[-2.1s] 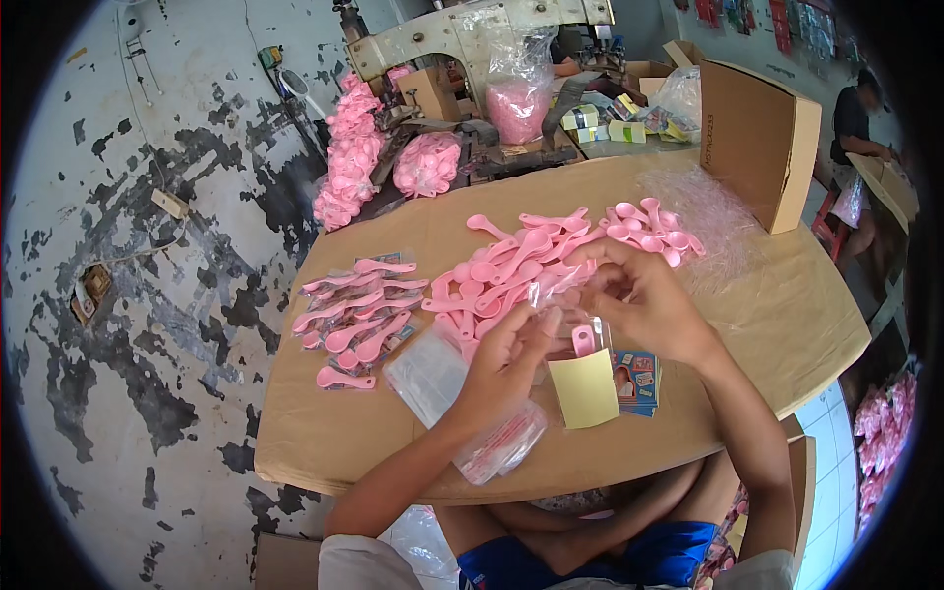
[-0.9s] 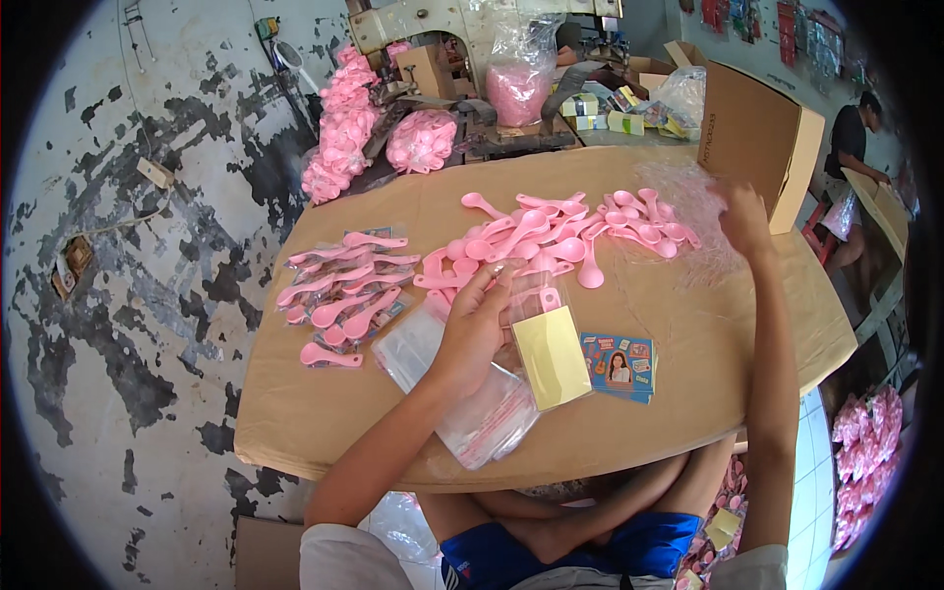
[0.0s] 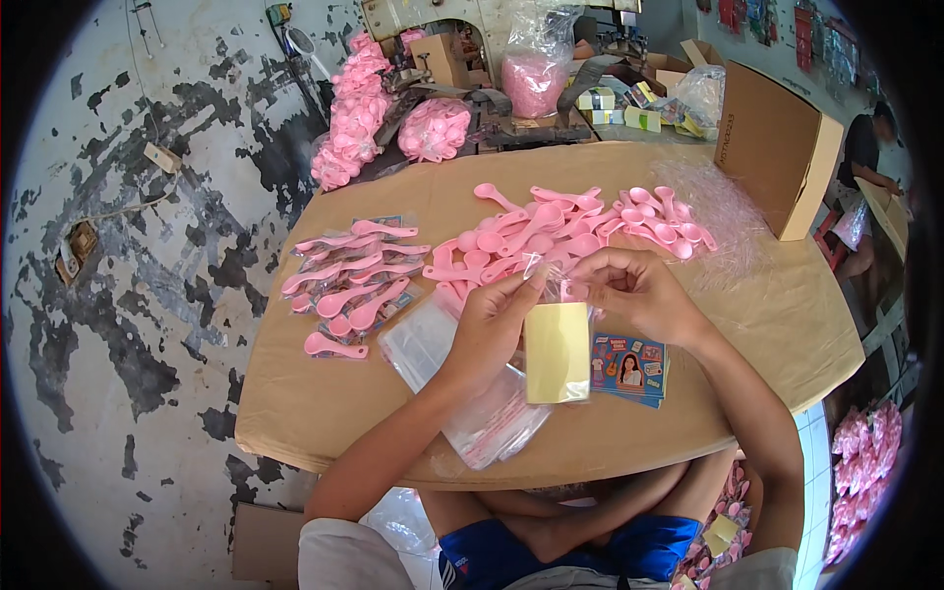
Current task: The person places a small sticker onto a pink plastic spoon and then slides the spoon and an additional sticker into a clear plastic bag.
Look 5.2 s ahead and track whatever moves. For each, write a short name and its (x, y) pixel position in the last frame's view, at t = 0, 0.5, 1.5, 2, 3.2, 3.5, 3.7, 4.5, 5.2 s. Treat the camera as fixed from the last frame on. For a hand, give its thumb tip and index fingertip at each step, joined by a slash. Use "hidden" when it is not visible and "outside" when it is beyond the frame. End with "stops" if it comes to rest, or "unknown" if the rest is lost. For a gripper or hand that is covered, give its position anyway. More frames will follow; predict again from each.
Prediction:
clear packet with pink spoon and sticker card: (558, 339) (547, 335) (563, 346) (570, 346) (379, 286) stops
clear plastic bag: hidden hidden hidden hidden (477, 384) (480, 380) (482, 373) (501, 271) (491, 255)
blue sticker card with yellow back: (627, 364) (627, 364) (627, 364) (627, 364) (627, 364) (627, 364) (627, 364) (625, 362) (544, 277)
left hand: (541, 269)/(564, 278) (530, 261)/(553, 261) (539, 293)/(551, 284) (554, 316)/(536, 305) (495, 382)/(501, 374) (491, 380)/(497, 371) (489, 377)/(491, 374) (513, 266)/(523, 248) (516, 288)/(531, 273)
right hand: (582, 290)/(571, 276) (673, 235)/(660, 229) (611, 293)/(584, 282) (619, 287)/(601, 298) (549, 326)/(553, 329) (542, 334)/(544, 336) (542, 333)/(544, 337) (633, 361)/(632, 334) (565, 290)/(550, 281)

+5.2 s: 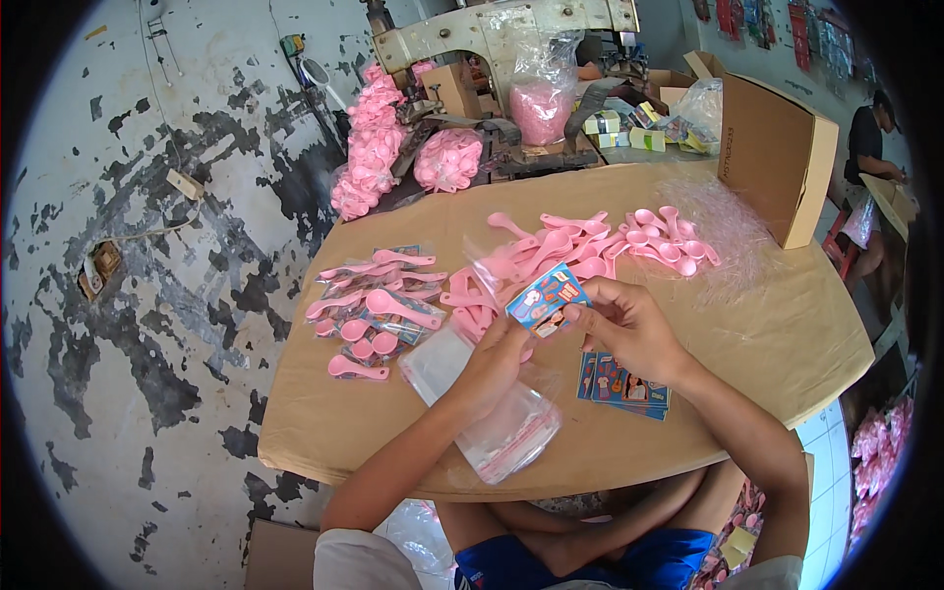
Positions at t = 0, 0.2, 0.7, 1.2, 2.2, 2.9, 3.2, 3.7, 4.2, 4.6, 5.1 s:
clear plastic bag: (504, 280) (518, 274) (481, 265) (483, 283) (478, 265) (520, 299) (444, 279) (438, 280) (443, 281) (447, 279) (481, 293)
blue sticker card with yellow back: (547, 299) (556, 297) (580, 275) (575, 278) (548, 326) (494, 313) (372, 298) (392, 287) (409, 284) (406, 286) (441, 295)
pink plastic spoon: hidden hidden hidden hidden hidden hidden hidden hidden (576, 248) (560, 270) (541, 292)
pink plastic spoon: hidden hidden hidden hidden hidden hidden hidden hidden (581, 283) (555, 356) (555, 356)
left hand: (528, 310)/(542, 297) (536, 308)/(542, 285) (498, 277)/(535, 277) (520, 285)/(537, 280) (525, 288)/(539, 287) (520, 286)/(537, 261) (461, 275)/(452, 241) (452, 269)/(441, 238) (450, 269)/(442, 241) (448, 267)/(441, 238) (470, 270)/(480, 247)
right hand: (571, 311)/(558, 303) (576, 304)/(567, 298) (596, 276)/(585, 280) (589, 284)/(591, 280) (568, 334)/(563, 329) (551, 323)/(540, 316) (543, 308)/(525, 299) (575, 304)/(568, 293) (579, 271)/(582, 265) (571, 276)/(565, 267) (556, 299)/(536, 283)

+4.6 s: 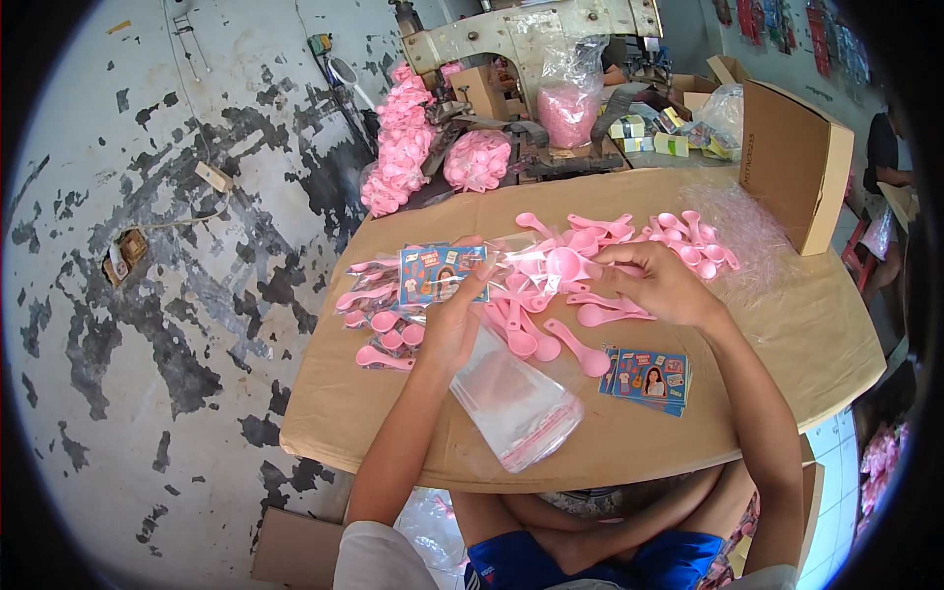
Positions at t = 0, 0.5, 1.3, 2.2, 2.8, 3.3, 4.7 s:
clear plastic bag: (479, 273) (512, 287) (623, 300) (608, 360) (601, 350) (605, 343) (610, 349)
blue sticker card with yellow back: (444, 274) (478, 285) (624, 317) (608, 380) (605, 368) (607, 366) (610, 357)
pink plastic spoon: (587, 267) (570, 286) (619, 300) (618, 353) (609, 339) (612, 341) (616, 325)
left hand: (481, 261)/(474, 233) (502, 264)/(512, 243) (646, 333)/(628, 276) (596, 315)/(605, 294) (589, 284)/(606, 281) (591, 282)/(610, 283) (598, 323)/(575, 304)
right hand: (598, 272)/(592, 265) (584, 293)/(565, 278) (633, 233)/(633, 231) (611, 288)/(607, 270) (723, 215)/(715, 213) (626, 308)/(616, 298) (656, 305)/(634, 308)

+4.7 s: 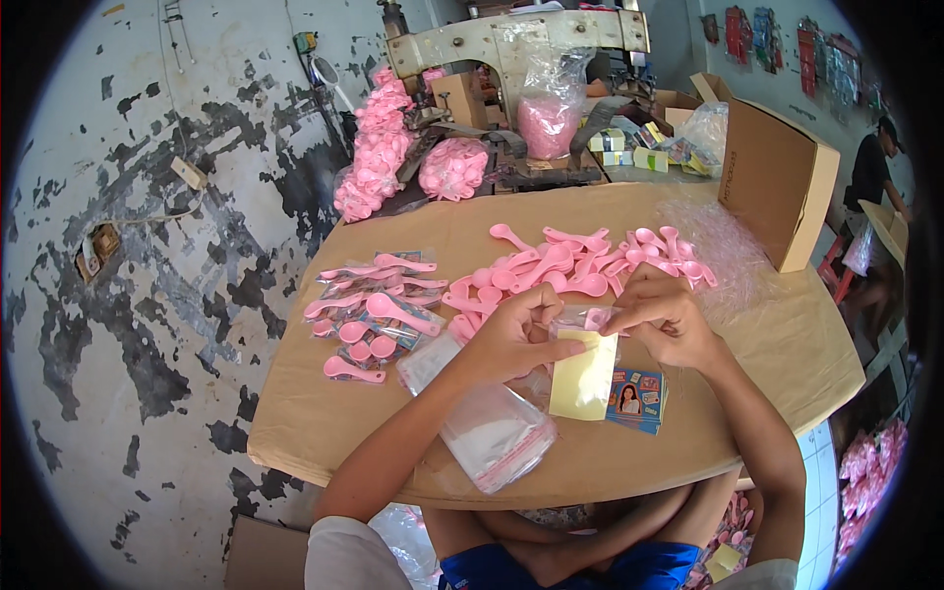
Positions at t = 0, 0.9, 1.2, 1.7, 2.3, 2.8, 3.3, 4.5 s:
clear plastic bag: (583, 366) (399, 321) stops
blue sticker card with yellow back: (583, 375) (397, 320) stops
pink plastic spoon: (590, 342) (396, 320) stops
clear plastic bag: hidden (475, 409) (482, 401) (533, 343) (519, 270) (456, 271) (461, 275) (502, 289)
blue sticker card with yellow back: (633, 395) (633, 395) (633, 395) (633, 395) (620, 393) (585, 292) (552, 309) (473, 287)
left hand: (571, 339)/(548, 320) (472, 557)/(457, 536) outside/(473, 579) (421, 515)/(441, 511) (540, 264)/(546, 254) (518, 261)/(530, 261) (531, 278)/(556, 276) (519, 300)/(504, 264)
right hand: (631, 322)/(609, 326) (529, 392)/(542, 380) (543, 359)/(538, 354) (571, 349)/(562, 336) (631, 387)/(639, 362) (601, 300)/(592, 299) (575, 329)/(559, 317) (588, 285)/(567, 308)

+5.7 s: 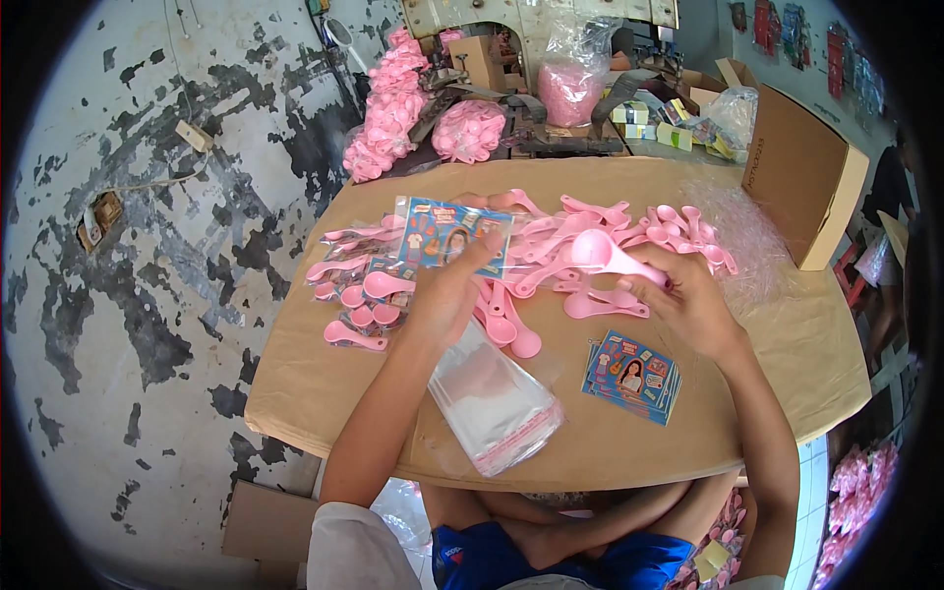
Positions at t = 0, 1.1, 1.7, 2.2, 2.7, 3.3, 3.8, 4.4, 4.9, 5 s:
clear plastic bag: (479, 240) (675, 295) (606, 355) (596, 374) (592, 356) (586, 340) (576, 339) (581, 349) stops
blue sticker card with yellow back: (456, 237) (669, 308) (602, 381) (595, 392) (590, 375) (586, 354) (569, 360) stops
pink plastic spoon: (614, 258) (659, 309) (622, 351) (619, 365) (614, 340) (600, 318) (595, 321) stops
left hand: (489, 226)/(481, 192) (604, 312)/(596, 252) (602, 320)/(614, 318) (597, 328)/(600, 273) (581, 305)/(593, 283) (567, 275)/(587, 274) (572, 274)/(592, 276) (572, 290)/(585, 292) (565, 301)/(574, 305) (559, 302)/(570, 308)
right hand: (628, 278)/(619, 254) (681, 241)/(685, 247) (636, 283)/(640, 257) (625, 293)/(626, 268) (748, 219)/(742, 218) (627, 296)/(619, 273) (612, 308)/(606, 301) (640, 306)/(618, 293) (638, 319)/(614, 315) (636, 319)/(614, 316)

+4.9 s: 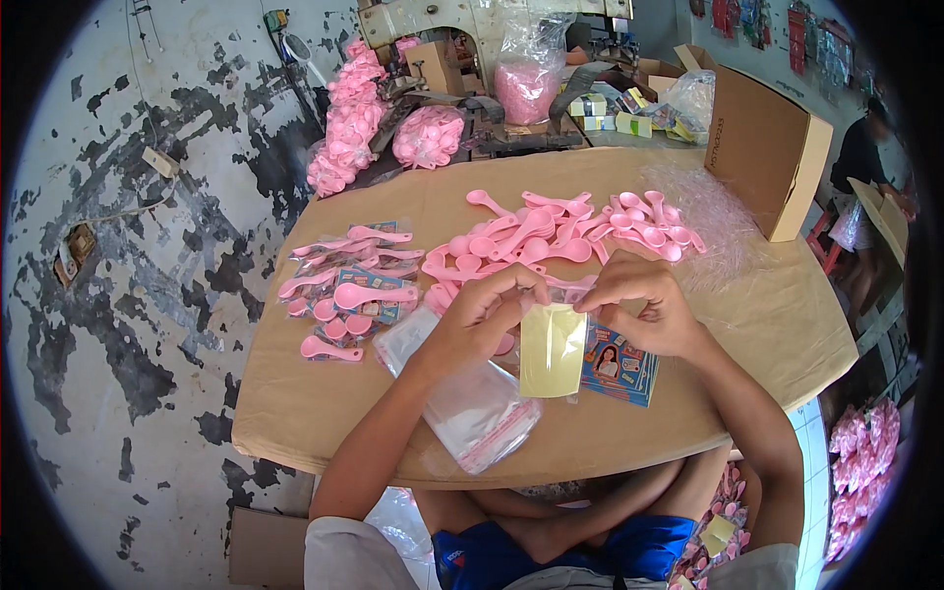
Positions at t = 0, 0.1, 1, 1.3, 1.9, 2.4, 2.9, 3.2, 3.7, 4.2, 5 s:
clear plastic bag: (553, 342) (551, 343) (394, 236) (421, 250) stops
blue sticker card with yellow back: (552, 350) (551, 350) (391, 238) (418, 253) stops
pink plastic spoon: (566, 313) (566, 314) (398, 230) (422, 248) stops
clear plastic bag: hidden hidden (455, 388) (471, 397) (472, 392) (514, 299) (467, 274) (453, 272) (474, 258) (504, 276) (484, 292)
blue sticker card with yellow back: (615, 364) (615, 364) (615, 364) (615, 364) (615, 364) (615, 364) (594, 326) (573, 272) (529, 289) (516, 294) (452, 297)
left hand: (532, 294)/(542, 297) (526, 296)/(538, 300) (382, 229)/(357, 204) (484, 393)/(483, 388) (484, 395)/(476, 404) (531, 277)/(546, 268) (512, 258)/(519, 250) (494, 247)/(507, 233) (513, 254)/(530, 255) (472, 245)/(515, 213) (530, 298)/(509, 248)
right hand: (607, 304)/(582, 302) (605, 305)/(583, 303) (516, 389)/(528, 372) (525, 368)/(526, 367) (522, 364)/(522, 355) (577, 345)/(568, 318) (620, 337)/(625, 315) (591, 285)/(581, 282) (560, 294)/(550, 296) (548, 304)/(531, 296) (565, 266)/(550, 289)

